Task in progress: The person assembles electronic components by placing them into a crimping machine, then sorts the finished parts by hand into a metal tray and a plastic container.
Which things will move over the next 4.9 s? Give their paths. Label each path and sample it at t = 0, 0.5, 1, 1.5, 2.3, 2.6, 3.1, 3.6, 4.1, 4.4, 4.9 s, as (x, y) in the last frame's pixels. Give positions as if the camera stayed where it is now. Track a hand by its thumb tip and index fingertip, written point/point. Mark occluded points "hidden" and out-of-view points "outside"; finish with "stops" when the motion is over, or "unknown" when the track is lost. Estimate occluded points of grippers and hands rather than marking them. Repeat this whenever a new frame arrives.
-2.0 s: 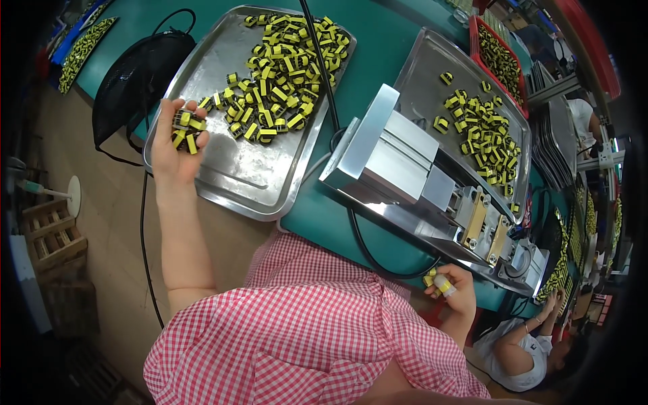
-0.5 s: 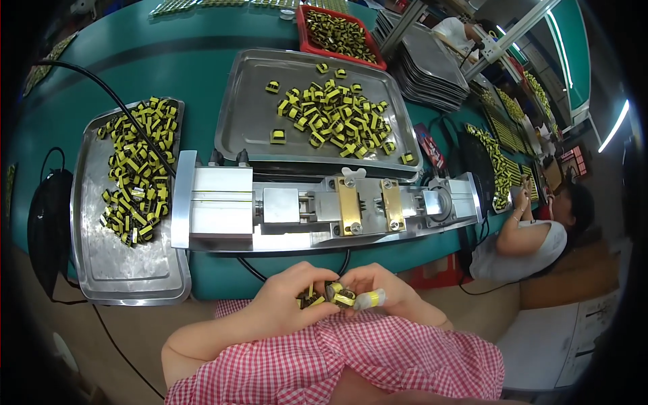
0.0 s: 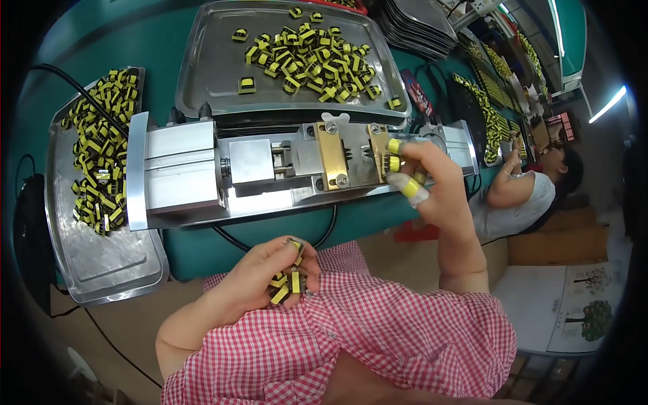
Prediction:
handful of yellow and black components: (287, 280) (286, 274) (302, 253) (295, 246) (308, 252) (297, 263) (293, 270) (296, 278) (290, 271) (293, 261) (282, 255)
yellow and black component: (392, 163) (369, 153) (359, 154) (367, 150) (367, 240) (421, 186) (413, 176) (406, 166) (399, 157) hidden hidden
yellow and black component: hidden hidden (316, 246) (312, 237) (338, 258) (385, 176) (365, 154) (358, 155) (368, 150) (410, 93) hidden
yellow and black component: hidden hidden hidden hidden hidden hidden hidden hidden (298, 238) (308, 256) (299, 246)
left hand: (293, 240)/(311, 256) (285, 227)/(308, 258) (318, 261)/(319, 254) (314, 258)/(312, 238) (323, 271)/(343, 231) (305, 269)/(318, 239) (305, 243)/(321, 251) (306, 234)/(324, 253) (301, 246)/(315, 238) (311, 271)/(310, 240) (300, 262)/(299, 237)
right hand: (395, 181)/(399, 152) (384, 162)/(382, 142) (370, 172)/(372, 157) (365, 163)/(368, 133) (349, 271)/(337, 242) (384, 196)/(388, 164) (372, 167)/(380, 144) (369, 169)/(374, 155) (372, 161)/(372, 131) (405, 97)/(400, 77) (381, 103)/(372, 71)

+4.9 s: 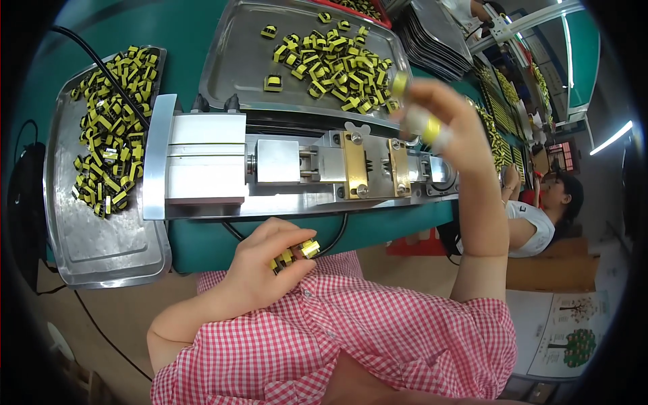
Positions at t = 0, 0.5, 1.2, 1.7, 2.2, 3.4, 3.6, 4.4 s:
handful of yellow and black components: (292, 256) (330, 249) (280, 278) (287, 273) (289, 281) (295, 262) (294, 266) (293, 281)
yellow and black component: (309, 248) (350, 259) (403, 162) (382, 164) (374, 165) (376, 258) (387, 244) hidden
yellow and black component: hidden hidden hidden hidden hidden (342, 270) (353, 247) (385, 166)
left hand: (308, 264)/(310, 239) (332, 277)/(342, 269) (291, 257)/(307, 242) (296, 242)/(316, 241) (309, 249)/(325, 243) (335, 285)/(335, 261) (327, 280)/(326, 248) (319, 256)/(329, 253)
right hand: (406, 119)/(399, 86) (365, 284)/(341, 249) (406, 179)/(408, 148) (394, 178)/(396, 157) (385, 184)/(389, 170) (354, 287)/(344, 248) (361, 268)/(357, 231) (391, 178)/(395, 156)

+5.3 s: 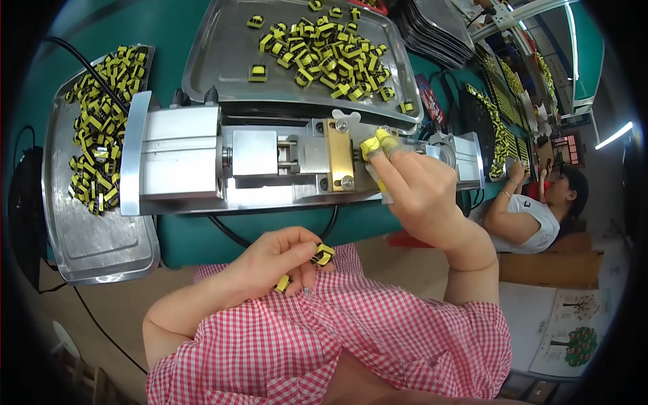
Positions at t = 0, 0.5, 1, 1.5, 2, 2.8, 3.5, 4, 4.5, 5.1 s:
handful of yellow and black components: (296, 271) (283, 269) (276, 263) (280, 269) hidden hidden hidden hidden hidden hidden
yellow and black component: (322, 254) (304, 246) (297, 234) (311, 236) (332, 259) (373, 154) (373, 151) (428, 173) (357, 244) (389, 227)
yellow and black component: hidden hidden hidden hidden hidden (276, 262) (301, 248) (303, 242) (313, 235) (346, 214)
left hand: (313, 243)/(321, 251) (290, 232)/(302, 245) (282, 221)/(299, 236) (294, 229)/(304, 236) (304, 259)/(311, 249) (273, 218)/(299, 243) (303, 257)/(309, 236) (296, 246)/(304, 222) (293, 227)/(310, 220) (305, 236)/(318, 237)
right hand: (384, 173)/(379, 155) (389, 164)/(390, 137) (402, 47)/(405, 25) (339, 259)/(337, 217) (349, 278)/(328, 242) (383, 170)/(388, 151) (382, 173)/(382, 147) (428, 149)/(423, 120) (319, 252)/(330, 227) (349, 231)/(356, 196)

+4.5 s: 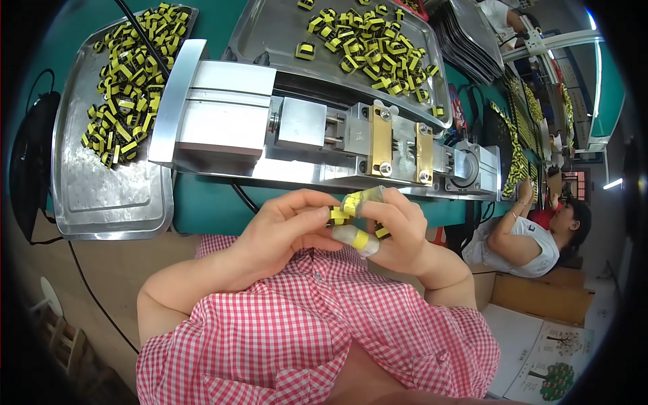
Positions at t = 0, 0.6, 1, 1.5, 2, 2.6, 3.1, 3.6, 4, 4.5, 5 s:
yellow and black component: (382, 231) (417, 217) (451, 174) hidden hidden hidden (439, 164) hidden hidden hidden hidden
yellow and black component: (339, 216) (377, 198) (420, 151) (410, 148) (409, 145) (407, 147) (407, 146) hidden hidden hidden hidden
left hand: (321, 205)/(337, 201) (331, 216)/(342, 220) (328, 220)/(339, 221) unknown
right hand: (341, 234)/(359, 210) (377, 216)/(390, 182) (424, 164)/(432, 139) (415, 164)/(422, 148) (414, 162)/(420, 148) (411, 171)/(415, 155) (410, 161)/(417, 131) (464, 64)/(452, 54) (457, 122)/(453, 91) (397, 268)/(390, 238) (385, 238)/(374, 225)

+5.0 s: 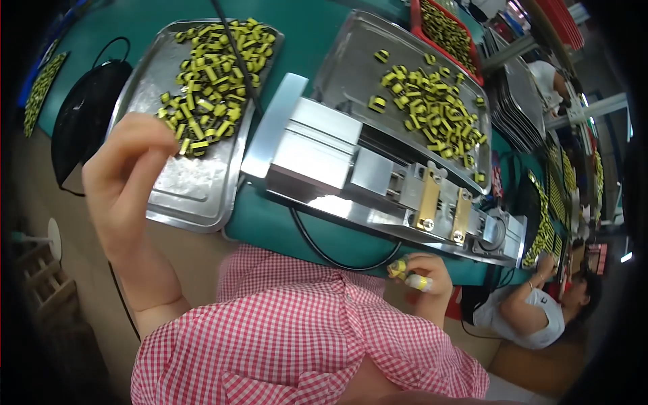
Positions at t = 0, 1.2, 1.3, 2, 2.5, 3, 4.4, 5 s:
handful of yellow and black components: (172, 132) (156, 150) (155, 151) (143, 166) (144, 165) (143, 164) (342, 281) (355, 277)
yellow and black component: hidden hidden hidden hidden hidden hidden (366, 261) (386, 280)
left hand: (165, 161)/(167, 153) (168, 187)/(156, 134) (169, 183)/(156, 125) (151, 175)/(145, 149) (153, 166)/(141, 145) (152, 161)/(141, 154) (361, 247)/(371, 274) (369, 286)/(363, 277)
right hand: (408, 283)/(401, 270) (411, 273)/(399, 253) (412, 272)/(401, 251) (411, 271)/(400, 252) (413, 270)/(403, 250) (413, 270)/(403, 249) (375, 286)/(388, 249) (378, 293)/(386, 273)

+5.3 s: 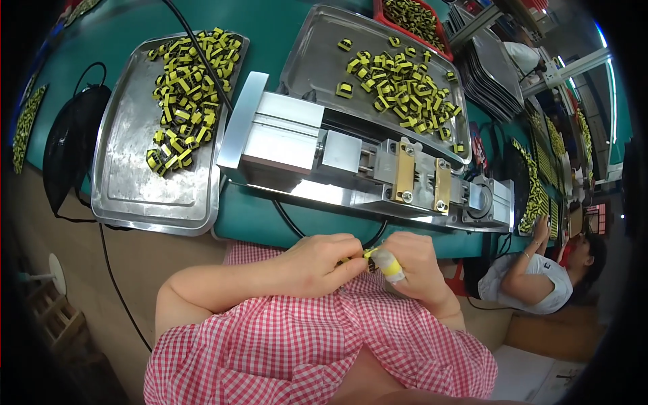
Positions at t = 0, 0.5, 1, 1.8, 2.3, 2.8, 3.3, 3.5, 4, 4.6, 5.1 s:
handful of yellow and black components: (346, 260) (342, 276) (329, 255) (333, 251) (329, 246) (333, 247) (336, 244) (335, 244) (329, 243) (330, 258) (325, 254)
yellow and black component: (373, 258) (376, 259) (438, 181) (423, 178) (432, 177) (479, 174) (390, 257) (384, 254) (397, 257) (466, 206) hidden
yellow and black component: hidden hidden hidden hidden hidden hidden hidden hidden (367, 243) (443, 186) (427, 179)
left hand: (364, 266)/(353, 265) (361, 257)/(353, 272) (339, 222)/(346, 244) (339, 213)/(353, 237) (318, 192)/(351, 224) (337, 236)/(353, 228) (349, 258)/(357, 237) (347, 261)/(356, 242) (350, 245)/(350, 240) (343, 228)/(356, 246) (333, 213)/(346, 248)
right hand: (375, 262)/(379, 256) (375, 277)/(384, 239) (449, 196)/(447, 169) (430, 198)/(432, 181) (426, 184)/(435, 161) (479, 175)/(486, 153) (356, 276)/(368, 240) (349, 269)/(359, 239) (366, 262)/(375, 231) (448, 203)/(453, 178) (435, 194)/(437, 173)

